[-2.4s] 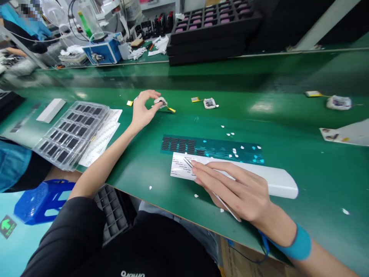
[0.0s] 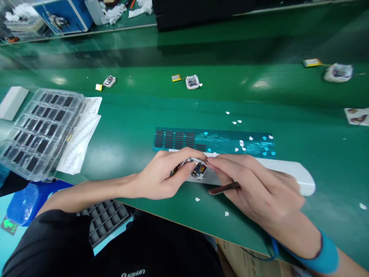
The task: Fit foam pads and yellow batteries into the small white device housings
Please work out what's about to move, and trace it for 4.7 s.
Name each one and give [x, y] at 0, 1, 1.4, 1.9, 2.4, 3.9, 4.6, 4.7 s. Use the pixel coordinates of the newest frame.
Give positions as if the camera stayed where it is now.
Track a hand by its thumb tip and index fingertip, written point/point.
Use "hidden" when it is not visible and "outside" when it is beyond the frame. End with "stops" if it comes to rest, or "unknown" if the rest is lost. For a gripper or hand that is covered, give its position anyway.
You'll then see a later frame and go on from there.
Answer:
metal tweezers: [225, 188] [221, 182] [217, 188] [209, 196] [214, 206] [276, 150] [234, 144] [232, 144]
white housing with yellow battery: [196, 168] [194, 166] [194, 167] [190, 166] [184, 165] [185, 158] [184, 167] [183, 167]
left hand: [195, 164]/[205, 164] [197, 161]/[195, 160] [196, 164]/[193, 159] [192, 169]/[195, 164] [190, 164]/[193, 164] [192, 158]/[195, 156] [187, 167]/[190, 167] [187, 166]/[191, 166]
right hand: [220, 165]/[208, 160] [225, 156]/[205, 143] [214, 164]/[204, 151] [194, 189]/[200, 160] [208, 174]/[198, 152] [267, 114]/[233, 155] [212, 144]/[210, 159] [211, 144]/[210, 162]

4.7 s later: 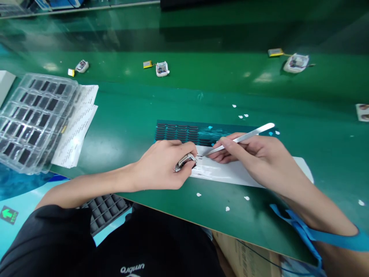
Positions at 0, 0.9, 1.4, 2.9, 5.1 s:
metal tweezers: [240, 139] [287, 143] [284, 150] [292, 126] hidden
white housing with yellow battery: [185, 162] [200, 161] [204, 161] [190, 129] [191, 137]
left hand: [190, 161]/[193, 161] [201, 166]/[212, 159] [204, 175]/[220, 152] [187, 134]/[198, 128] [209, 143]/[178, 142]
right hand: [217, 139]/[214, 157] [264, 138]/[241, 148] [246, 145]/[228, 164] [254, 121]/[237, 131] unknown

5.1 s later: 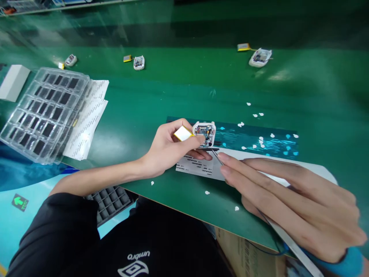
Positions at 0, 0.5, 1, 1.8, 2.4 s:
metal tweezers: hidden hidden [271, 209] [260, 216] [259, 219]
white housing with yellow battery: [204, 135] [206, 139] [207, 135] [159, 105] [132, 88]
left hand: [226, 140]/[191, 138] [224, 144]/[193, 143] [210, 137]/[208, 124] [139, 59]/[139, 44] [129, 58]/[128, 68]

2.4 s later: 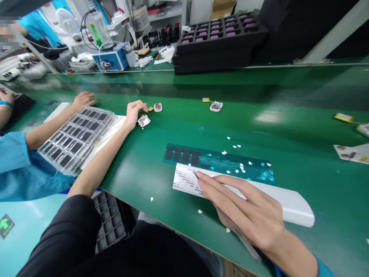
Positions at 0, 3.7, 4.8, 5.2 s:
metal tweezers: [229, 221] [227, 199] [236, 197] [229, 187]
white housing with yellow battery: [216, 106] [190, 172] [188, 179] [184, 175]
left hand: [144, 104]/[143, 110] [202, 173]/[209, 172] [199, 175]/[202, 176] [196, 171]/[201, 171]
right hand: [213, 188]/[198, 182] [216, 182]/[206, 180] [209, 180]/[208, 178] [203, 179]/[203, 176]

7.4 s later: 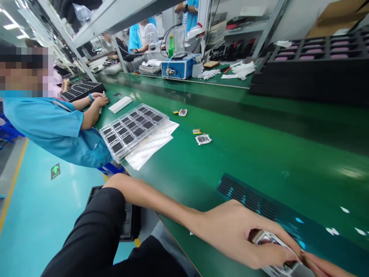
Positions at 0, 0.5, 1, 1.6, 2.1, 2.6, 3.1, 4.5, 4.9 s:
white housing with yellow battery: [276, 248] [272, 241] [273, 242] [280, 255] [281, 259] [270, 232] [266, 235] stops
left hand: [287, 259]/[297, 255] [292, 255]/[297, 245] [284, 255]/[282, 238] [277, 256]/[289, 255] [286, 267]/[300, 271] [284, 240]/[283, 242] [277, 238]/[273, 238] [274, 241]/[271, 237] [273, 241]/[269, 237]

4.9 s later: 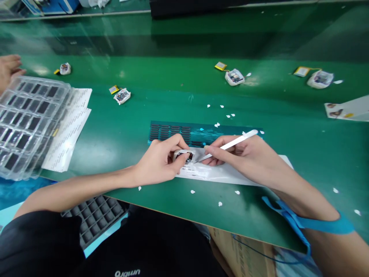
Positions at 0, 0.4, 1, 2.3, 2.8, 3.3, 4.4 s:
metal tweezers: [228, 145] [230, 140] [252, 141] [270, 143] [235, 136] [233, 146] hidden
white housing with yellow battery: [183, 156] [182, 156] [195, 156] [192, 154] [192, 149] [193, 151] [178, 132]
left hand: [187, 156]/[185, 155] [188, 157]/[185, 156] [197, 167]/[204, 147] [192, 156]/[198, 144] [187, 148]/[195, 147] [189, 149]/[195, 149] [192, 133]/[170, 137]
right hand: [199, 151]/[204, 156] [208, 140]/[212, 152] [225, 136]/[212, 153] [235, 136]/[221, 147] [212, 139]/[208, 147] [212, 142]/[200, 146] unknown

